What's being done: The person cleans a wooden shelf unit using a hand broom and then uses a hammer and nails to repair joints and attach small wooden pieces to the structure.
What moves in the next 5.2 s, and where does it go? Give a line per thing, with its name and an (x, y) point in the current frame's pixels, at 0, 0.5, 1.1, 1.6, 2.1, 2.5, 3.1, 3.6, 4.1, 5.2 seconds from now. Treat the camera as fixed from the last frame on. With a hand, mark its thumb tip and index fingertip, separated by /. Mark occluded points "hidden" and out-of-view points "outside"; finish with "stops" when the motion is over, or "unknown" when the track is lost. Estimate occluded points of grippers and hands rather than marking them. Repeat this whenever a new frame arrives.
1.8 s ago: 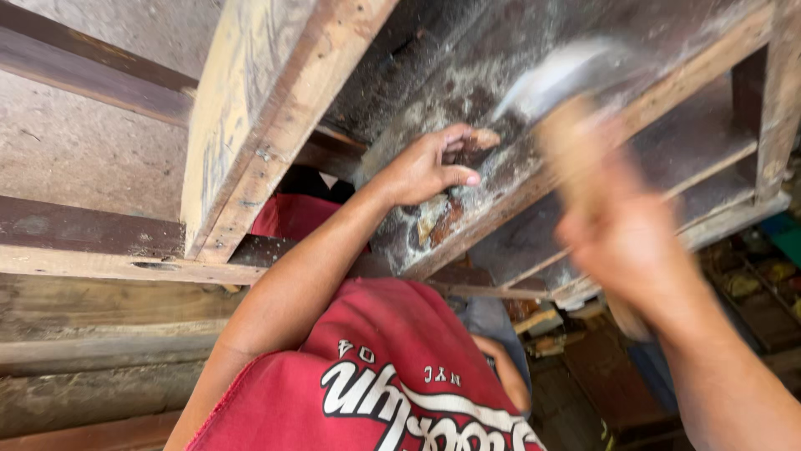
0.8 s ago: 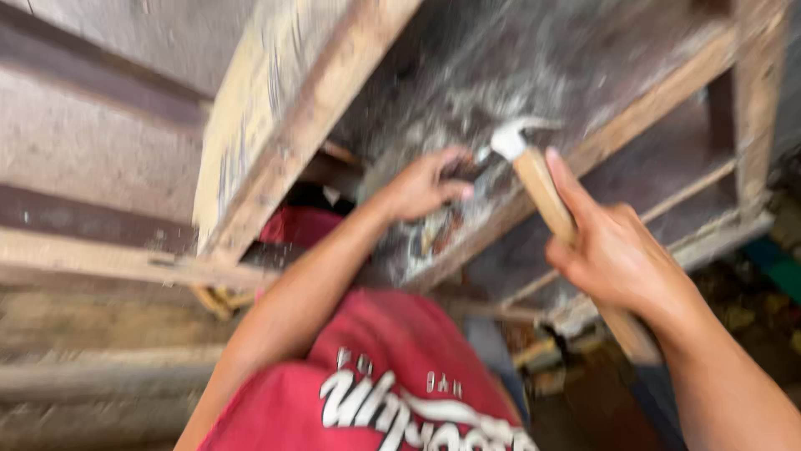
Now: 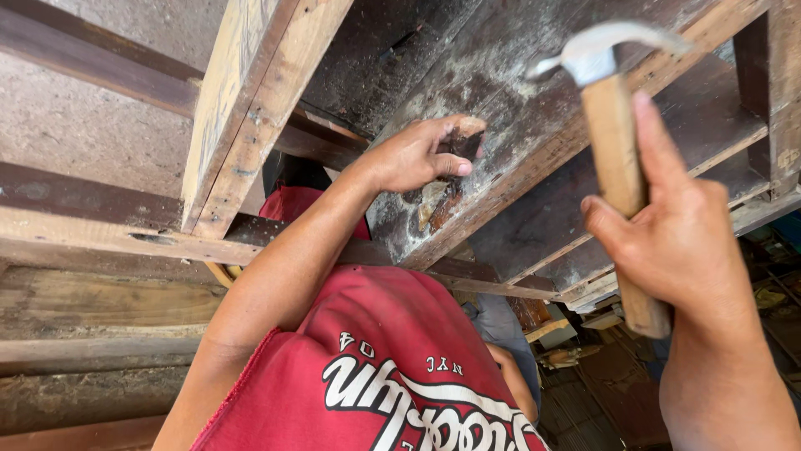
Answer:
claw hammer with wooden handle: (617, 163) (701, 135) (657, 159) (572, 208) (655, 171) (614, 217) (563, 230) (667, 205) (566, 227) (663, 209)
chisel with dark wooden handle: (461, 147) (476, 151) (473, 159) (475, 157) (471, 159) (422, 145) (467, 165) (461, 172) (469, 164) (466, 140)
left hand: (471, 175)/(482, 146) (482, 179)/(498, 138) (481, 191)/(506, 154) (482, 185)/(505, 146) (477, 187)/(498, 150) (431, 150)/(442, 119) (475, 186)/(489, 147) (481, 205)/(503, 170) (485, 186)/(503, 150) (474, 156)/(488, 112)
right hand: (591, 199)/(645, 93) (629, 192)/(715, 101) (627, 196)/(696, 88) (568, 251)/(597, 154) (603, 216)/(685, 137) (588, 237)/(651, 135) (559, 261)/(582, 171) (600, 243)/(676, 162) (561, 264)/(592, 177) (632, 236)/(717, 144)

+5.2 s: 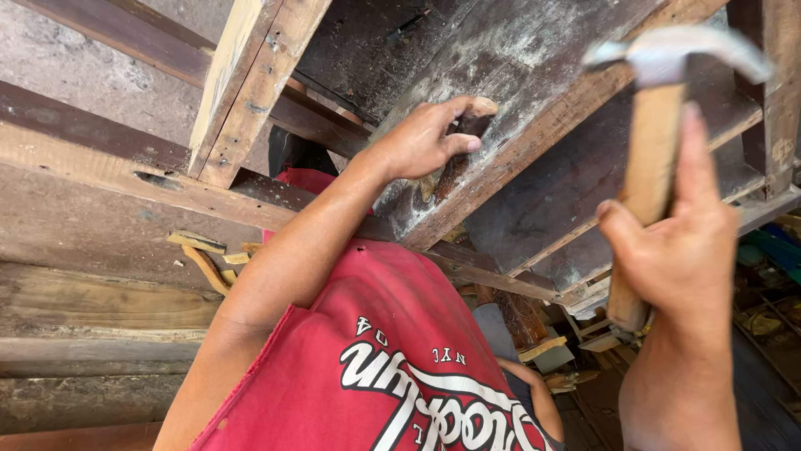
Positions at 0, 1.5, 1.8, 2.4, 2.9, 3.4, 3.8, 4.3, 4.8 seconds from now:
claw hammer with wooden handle: (648, 175) (574, 195) (580, 174) (646, 90) (549, 139) (643, 105) (565, 172) (611, 155) (565, 195)
chisel with dark wooden handle: (469, 128) (413, 133) (448, 115) (458, 119) (462, 113) (427, 139) (427, 137) (450, 136) (464, 145)
left hand: (477, 141)/(489, 103) (432, 153)/(428, 132) (465, 139)/(468, 86) (471, 153)/(467, 121) (462, 141)/(465, 107) (440, 168)/(445, 130) (440, 154)/(434, 134) (468, 154)/(467, 113) (474, 166)/(478, 130)
right hand: (621, 202)/(691, 114) (548, 215)/(593, 130) (553, 191)/(605, 104) (593, 140)/(634, 34) (540, 160)/(560, 54) (604, 149)/(664, 53) (540, 203)/(584, 112) (568, 186)/(630, 89) (553, 221)/(585, 134)

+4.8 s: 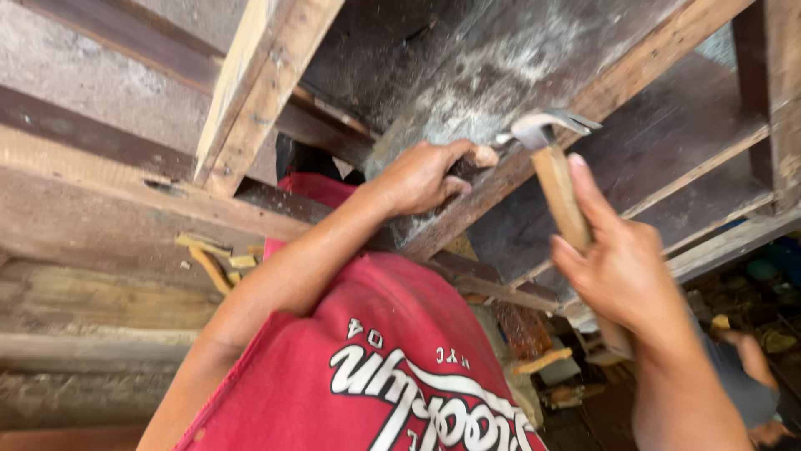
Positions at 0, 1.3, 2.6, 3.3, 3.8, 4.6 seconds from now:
claw hammer with wooden handle: (569, 215) (562, 222) (577, 241) (567, 261) (550, 263) (538, 274)
chisel with dark wooden handle: (467, 165) (466, 150) (448, 164) (457, 176) (451, 177) (405, 142)
left hand: (478, 186)/(481, 151) (477, 175)/(486, 140) (449, 187)/(463, 153) (451, 197)/(467, 173) (438, 184)/(458, 167) (418, 162)/(415, 130)
right hand: (558, 241)/(588, 154) (556, 253)/(588, 162) (550, 264)/(605, 179) (550, 281)/(606, 227) (525, 267)/(553, 229) (519, 287)/(567, 227)

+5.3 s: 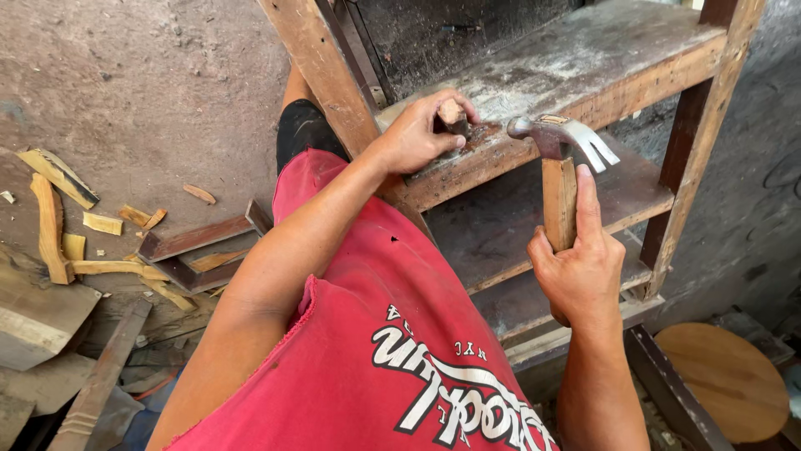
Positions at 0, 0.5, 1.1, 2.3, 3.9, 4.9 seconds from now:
claw hammer with wooden handle: (559, 210) (572, 181) (504, 235) (353, 299) (584, 283) (635, 244)
chisel with dark wooden handle: (452, 120) (419, 89) (478, 106) (487, 106) hidden hidden
left hand: (462, 145)/(471, 120) (443, 106)/(437, 84) (490, 133)/(482, 111) (525, 108)/(517, 104) unknown
right hand: (540, 229)/(592, 164) (553, 198)/(601, 133) (489, 258)/(526, 217) (331, 317)/(368, 297) (551, 283)/(604, 282) (594, 259)/(667, 230)

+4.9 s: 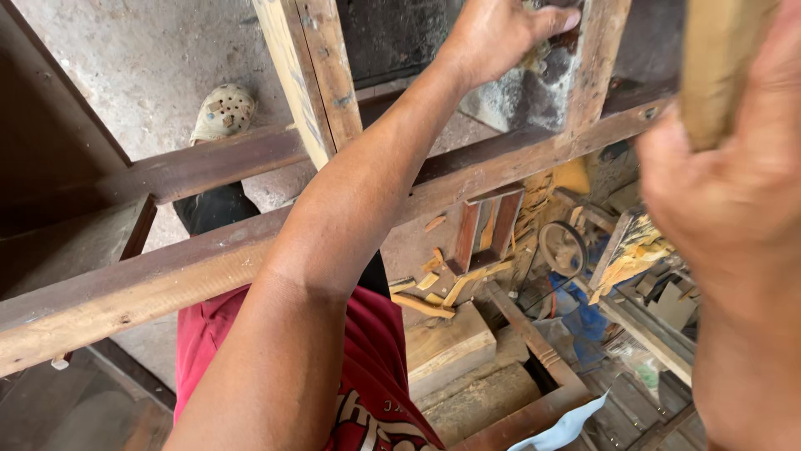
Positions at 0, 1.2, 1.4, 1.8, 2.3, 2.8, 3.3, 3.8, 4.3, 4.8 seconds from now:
claw hammer with wooden handle: (723, 69) (710, 42) (689, 44) (675, 56) (786, 60) (764, 78) (659, 87) (766, 14) (655, 93) (762, 134)
chisel with dark wooden handle: hidden (547, 10) outside outside (550, 10) (553, 15) (558, 19) (556, 11) (555, 26) (570, 26)
left hand: (576, 17)/(564, 8) (570, 26)/outside (571, 27)/outside (571, 20)/outside (559, 51)/(564, 15) unknown
right hand: (681, 131)/(746, 18) (688, 110)/outside (669, 111)/outside (661, 100)/outside (636, 115)/(687, 4) (698, 136)/(733, 120) (677, 116)/(713, 69) (655, 120)/(696, 19) (635, 150)/(693, 60) (627, 160)/(694, 70)

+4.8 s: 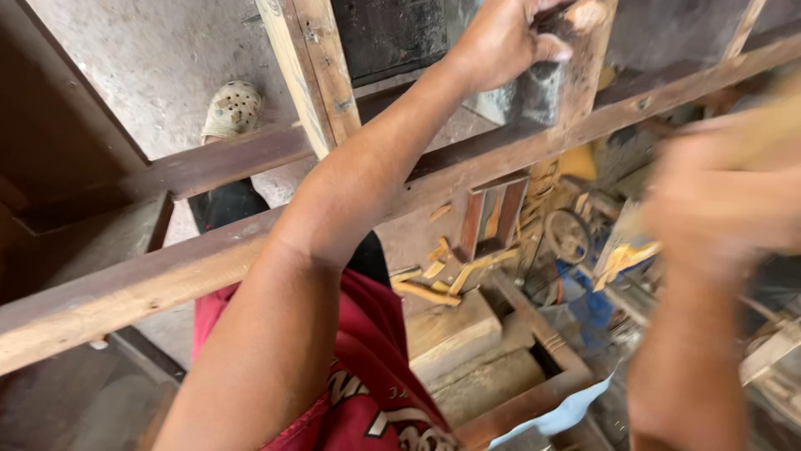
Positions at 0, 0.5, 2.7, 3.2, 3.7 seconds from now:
claw hammer with wooden handle: (757, 138) (656, 135) hidden (642, 46) (702, 86)
chisel with dark wooden handle: (566, 21) (538, 22) hidden hidden hidden
left hand: (568, 65)/(580, 8) (550, 33)/outside unknown
right hand: (624, 162)/(687, 74) (631, 152)/(733, 53) (680, 135)/(767, 37) (655, 112)/(717, 2) (669, 144)/(767, 50)

